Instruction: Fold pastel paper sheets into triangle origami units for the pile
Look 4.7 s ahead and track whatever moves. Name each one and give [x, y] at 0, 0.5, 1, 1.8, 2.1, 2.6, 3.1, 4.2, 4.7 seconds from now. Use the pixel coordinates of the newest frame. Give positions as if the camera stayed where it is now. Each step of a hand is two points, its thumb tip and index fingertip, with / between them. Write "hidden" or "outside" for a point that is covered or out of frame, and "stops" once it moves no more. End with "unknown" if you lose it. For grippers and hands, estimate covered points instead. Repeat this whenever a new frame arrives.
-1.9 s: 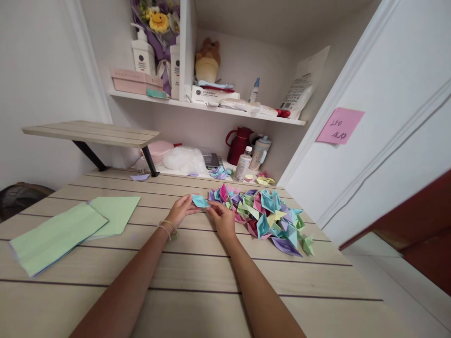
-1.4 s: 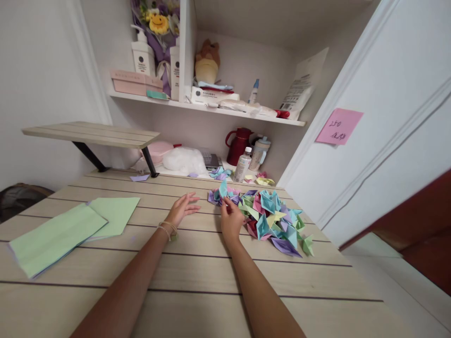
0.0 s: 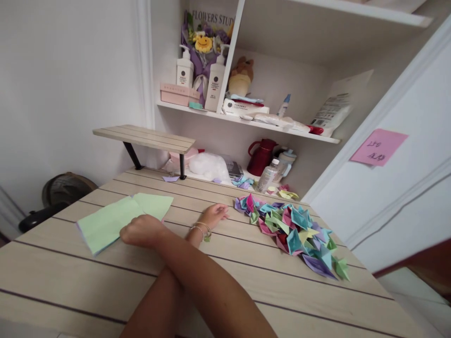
light green paper sheet: [110, 223] [163, 217] [229, 212] [236, 201] [235, 202] [232, 200] [229, 198] [233, 202] [235, 205]
right hand: [126, 229]/[127, 235] [182, 215]/[179, 221] [252, 219]/[250, 216] [245, 215]/[245, 214] [251, 212]/[253, 206] [249, 213]/[247, 203] [238, 219]/[239, 212] [243, 216]/[242, 214] [241, 219]/[250, 200]

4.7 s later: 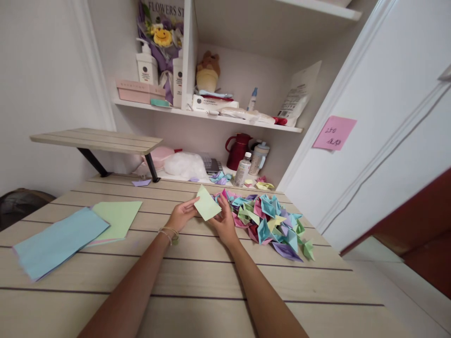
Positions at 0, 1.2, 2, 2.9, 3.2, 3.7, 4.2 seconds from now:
light green paper sheet: [206, 204] [204, 204] [206, 213] [207, 215] [207, 216] [211, 218] [207, 214]
left hand: [200, 211]/[201, 200] [200, 211]/[197, 204] [200, 212]/[203, 208] [200, 212]/[203, 206] [201, 213]/[204, 208] [204, 214]/[203, 213] [201, 213]/[199, 210]
right hand: [209, 217]/[218, 197] [212, 213]/[212, 209] [212, 213]/[211, 213] [211, 216]/[212, 210] [210, 218]/[211, 214] [214, 216]/[210, 215] [212, 217]/[211, 208]

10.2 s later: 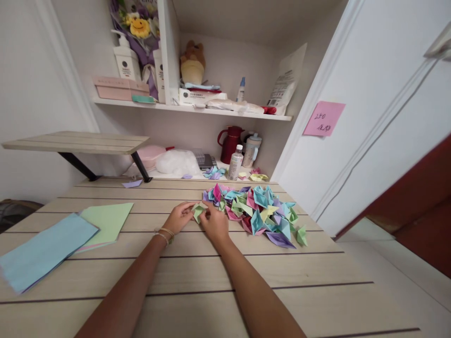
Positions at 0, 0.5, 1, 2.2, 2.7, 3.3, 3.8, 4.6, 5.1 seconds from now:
left hand: [196, 213]/[200, 203] [192, 209]/[196, 203] [194, 211]/[194, 206] [198, 215]/[199, 212] [194, 208]/[190, 205] [198, 214]/[198, 214] [198, 214]/[197, 210] [193, 208]/[194, 208] [197, 213]/[198, 210]
right hand: [205, 213]/[203, 204] [204, 212]/[203, 208] [201, 214]/[201, 210] [201, 214]/[200, 211] [202, 210]/[205, 200] [204, 209]/[211, 195] [203, 210]/[203, 208] [205, 208]/[204, 204] [201, 212]/[201, 210]

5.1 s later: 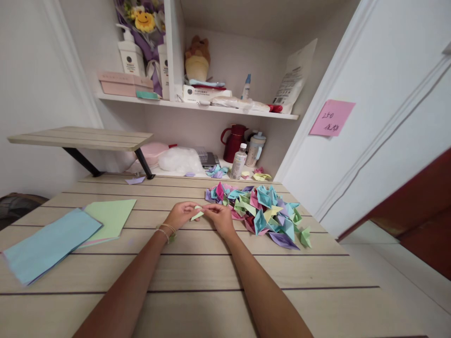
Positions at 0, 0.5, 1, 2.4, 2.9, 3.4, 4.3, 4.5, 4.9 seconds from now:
light green paper sheet: [197, 213] [199, 206] [201, 210] [200, 211] [198, 212] [196, 213] [201, 205] [202, 205] [198, 207]
left hand: [200, 211]/[201, 208] [197, 206]/[196, 205] [198, 207]/[197, 205] [200, 211]/[200, 210] [198, 208]/[200, 209] [198, 208]/[198, 210] [196, 206]/[197, 199] [198, 211]/[198, 203] [199, 214]/[198, 206]

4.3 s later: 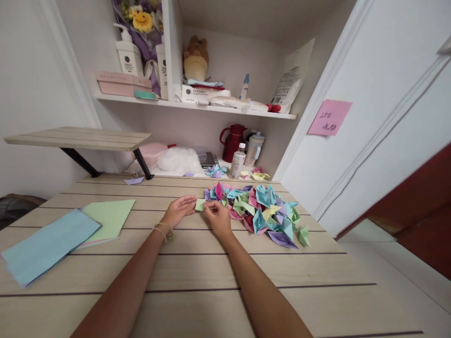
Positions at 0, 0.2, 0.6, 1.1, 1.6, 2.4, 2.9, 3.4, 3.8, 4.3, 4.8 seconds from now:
light green paper sheet: [200, 205] [201, 205] [197, 207] [196, 206] [196, 202] [219, 198] stops
light blue paper sheet: [51, 245] [51, 245] [51, 245] [51, 245] [51, 245] [51, 245] [51, 245] [51, 245] [48, 249] [60, 257] [194, 213]
lavender paper sheet: hidden hidden hidden hidden hidden hidden hidden hidden [6, 270] [25, 263] [51, 255]
left hand: [194, 205]/[195, 199] [196, 211]/[197, 202] [198, 214]/[197, 205] [196, 210]/[194, 205] [195, 206]/[193, 200] [184, 196]/[190, 196] [189, 200]/[193, 202] [190, 203]/[193, 205] [191, 205]/[194, 206] [192, 207]/[195, 207] unknown
right hand: [206, 207]/[204, 208] [206, 208]/[204, 208] [202, 211]/[200, 212] [199, 212]/[202, 203] [204, 207]/[207, 200] [224, 205]/[222, 201] [218, 207]/[217, 203] [93, 235]/[79, 233] [78, 253]/[81, 260] [85, 253]/[75, 252] [206, 215]/[202, 211]

